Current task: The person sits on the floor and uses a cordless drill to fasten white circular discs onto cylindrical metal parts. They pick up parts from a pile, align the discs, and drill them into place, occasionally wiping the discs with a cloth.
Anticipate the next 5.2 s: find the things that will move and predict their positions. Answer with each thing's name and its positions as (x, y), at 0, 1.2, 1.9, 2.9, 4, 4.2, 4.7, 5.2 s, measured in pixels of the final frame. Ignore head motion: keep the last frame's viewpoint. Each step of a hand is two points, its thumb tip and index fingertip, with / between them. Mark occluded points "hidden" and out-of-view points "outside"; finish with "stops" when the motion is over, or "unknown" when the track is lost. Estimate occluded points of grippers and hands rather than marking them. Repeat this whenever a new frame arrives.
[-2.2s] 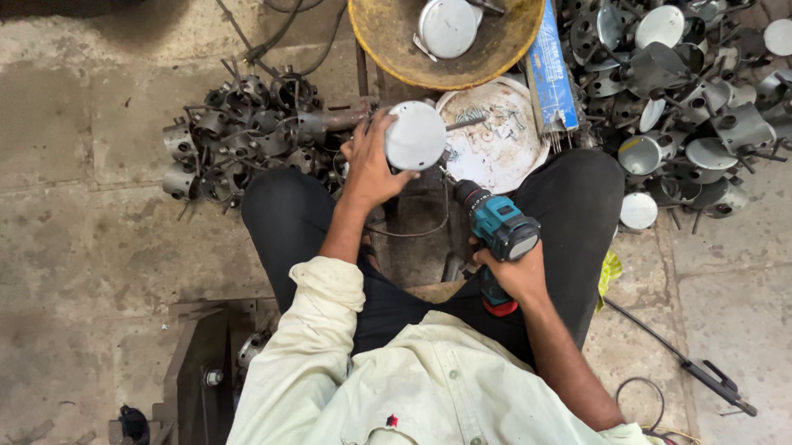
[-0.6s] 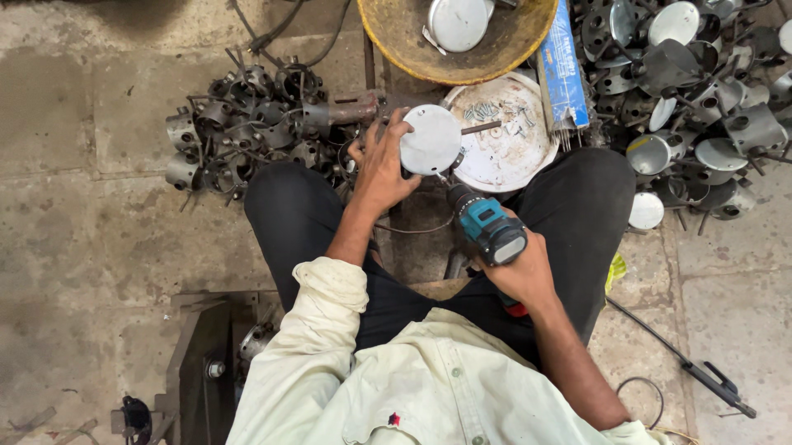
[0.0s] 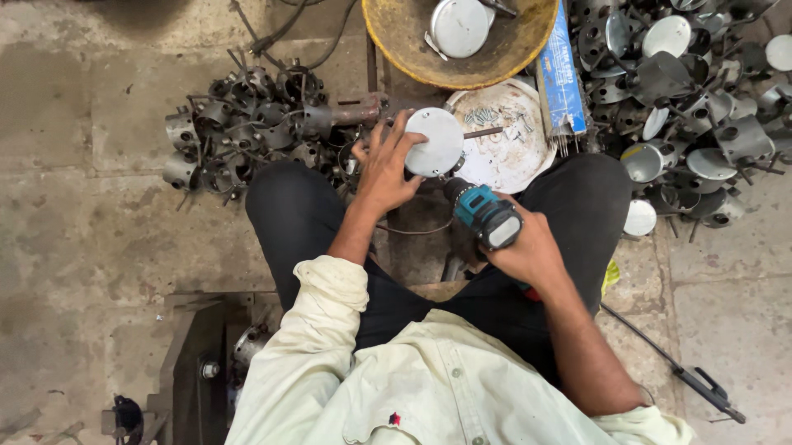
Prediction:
teal cordless drill: (486, 216) (454, 108) (450, 111) (443, 112) (473, 101) (471, 99) (474, 101) (482, 102)
white metal disc: (432, 141) (416, 123) (418, 124) (410, 126) (418, 133) (419, 130) stops
perforated metal cylinder with rod: (437, 157) hidden hidden hidden (415, 147) (414, 144) (416, 146) hidden
left hand: (422, 181)/(424, 141) (420, 163)/(411, 120) (421, 165)/(412, 122) (420, 152)/(393, 99) (423, 167)/(387, 114) (423, 168)/(393, 102) (423, 169)/(399, 105) (433, 169)/(397, 101)
right hand: (482, 241)/(485, 194) (487, 136)/(484, 119) (485, 136)/(480, 123) (482, 143)/(481, 134) (461, 135)/(455, 134) (461, 137)/(455, 136) (470, 135)/(458, 137) (474, 131)/(463, 133)

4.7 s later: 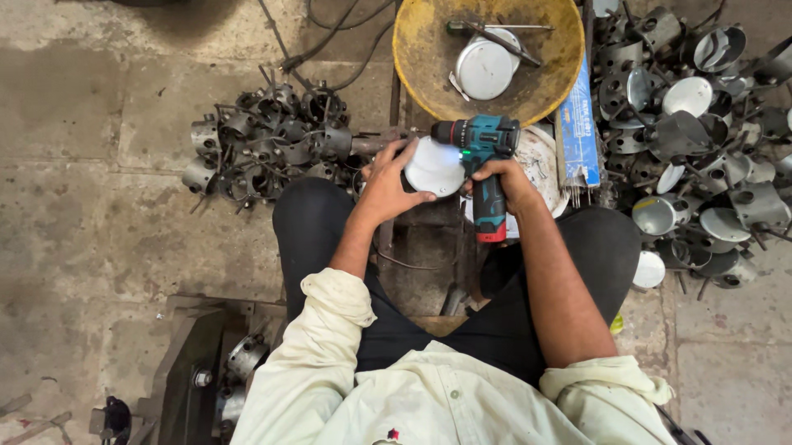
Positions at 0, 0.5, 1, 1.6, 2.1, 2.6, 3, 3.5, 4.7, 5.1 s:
teal cordless drill: (488, 142) (495, 144) (507, 141) (508, 228) (509, 219) (507, 215) (507, 203) (478, 154) stops
right hand: (481, 173)/(469, 174) (485, 170)/(474, 171) (495, 166)/(477, 157) (500, 263)/(502, 237) (499, 250)/(501, 237) (497, 247)/(492, 223) (502, 237)/(498, 211) (506, 188)/(501, 161) (504, 180)/(484, 150) (504, 177)/(488, 151)

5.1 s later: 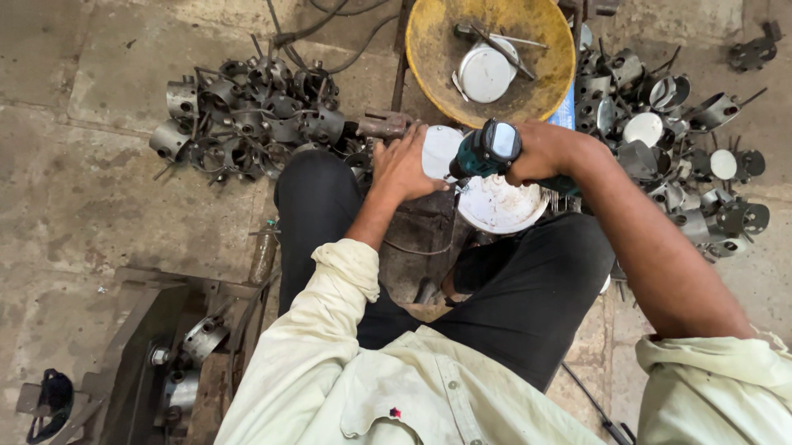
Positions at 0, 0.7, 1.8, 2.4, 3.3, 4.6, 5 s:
teal cordless drill: (490, 151) (503, 119) (486, 86) (472, 87) (556, 302) (507, 389) (507, 389)
perforated metal cylinder with rod: hidden (447, 170) (452, 173) (450, 173) (433, 161) (438, 232) (433, 244)
left hand: (443, 190)/(421, 121) (445, 191)/(432, 120) (447, 190)/(428, 124) (447, 192)/(426, 123) (445, 177)/(422, 123) (436, 203)/(485, 206) (452, 209)/(506, 217)
right hand: (514, 180)/(499, 155) (512, 159)/(510, 126) (509, 126)/(512, 105) (503, 124)/(510, 103) (568, 325)/(552, 260) (545, 318)/(570, 310) (531, 340)/(599, 272)

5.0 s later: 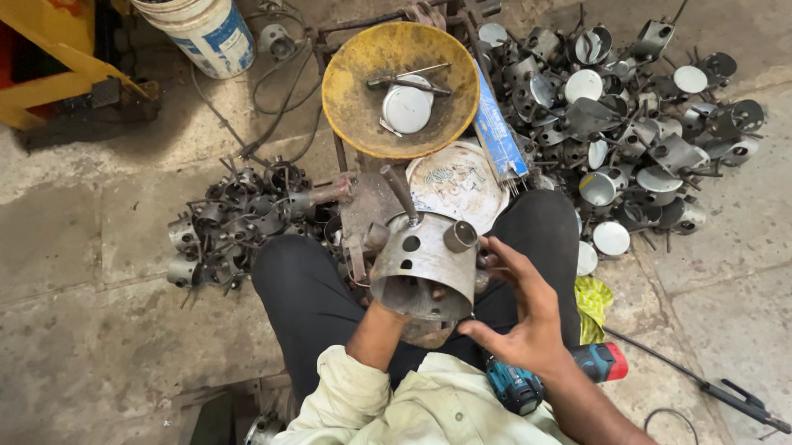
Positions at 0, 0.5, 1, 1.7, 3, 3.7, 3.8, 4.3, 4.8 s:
white metal disc: hidden (442, 226) hidden hidden (602, 128) stops
perforated metal cylinder with rod: (424, 266) (445, 229) hidden hidden (617, 125) stops
perforated metal cylinder with rod: hidden hidden hidden hidden (220, 215) (371, 192) (368, 199) (377, 208) (370, 208)
left hand: (388, 233)/(439, 222) (399, 225)/(429, 224) (232, 245)/(257, 227) (302, 278)/(285, 267) (220, 234)/(158, 222) (389, 215)/(358, 180) (389, 216)/(383, 188) (404, 205)/(397, 179) (409, 143)/(380, 98)
right hand: (461, 324)/(495, 242) (492, 249)/(480, 221) (613, 135)/(615, 133) (544, 213)/(549, 205) (512, 201)/(516, 194) (526, 204)/(523, 200) (523, 205)/(519, 202) (515, 198)/(513, 194) (564, 232)/(571, 221)

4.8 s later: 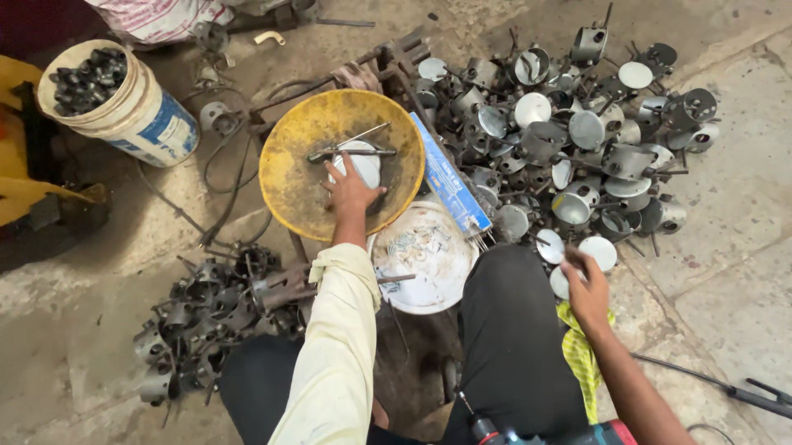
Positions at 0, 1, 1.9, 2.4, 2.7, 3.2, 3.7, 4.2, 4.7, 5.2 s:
yellow-green checked cloth: (580, 352) (590, 332) (547, 330) (544, 331) (540, 340) hidden hidden hidden hidden (553, 401)
yellow shallow bowl: (342, 164) (337, 169) (332, 162) (347, 153) (346, 160) (347, 157) (338, 148) (340, 151) (345, 155) (355, 164)
dark metal bar tool: (368, 152) (368, 152) hidden hidden hidden hidden hidden (485, 160) (412, 143) (337, 195)
white metal disc: hidden (344, 194) (349, 220) stops
left hand: (383, 190)/(344, 152) (360, 171)/(304, 154) (323, 232)/(334, 223) (327, 221)/(324, 200) (330, 244)/(325, 237) (343, 256)/(328, 250) (346, 253)/(334, 245) (348, 253)/(338, 247) (348, 249)/(346, 243) (325, 259)/(321, 258)
right hand: (562, 261)/(568, 245) (571, 327)/(622, 320) (528, 332)/(534, 320) (518, 312)/(527, 312) (520, 315)/(520, 323) (462, 198)/(457, 186) (459, 196)/(458, 191) (469, 187)/(469, 183) (481, 131)/(469, 107) (582, 290)/(585, 286)

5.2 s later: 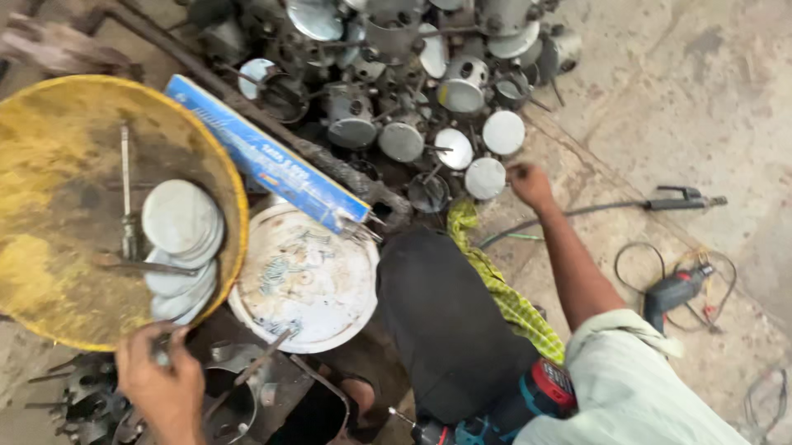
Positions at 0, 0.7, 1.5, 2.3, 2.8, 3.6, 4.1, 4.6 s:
yellow-green checked cloth: (507, 297) (511, 276) (535, 229) (414, 252) (415, 249) (420, 330) (429, 326) (437, 313)
white metal disc: (181, 300) (119, 297) (178, 198) (191, 235) (120, 343) stops
white metal disc: (177, 216) (177, 216) (177, 216) (177, 216) (182, 208) (285, 238) (355, 258) (354, 268)
left hand: (178, 333)/(172, 336) (71, 314)/(64, 307) (226, 203)/(132, 165) (228, 212)/(161, 200) (185, 217)/(159, 218) (365, 229)/(381, 197) (322, 238)/(348, 194) (295, 250)/(334, 202)
right hand: (502, 171)/(505, 164) (482, 218)/(477, 213) (534, 173)/(530, 114) (401, 204)/(375, 163) (404, 216)/(390, 193) (381, 249)/(366, 202) (406, 284)/(365, 234) (430, 276)/(388, 268)

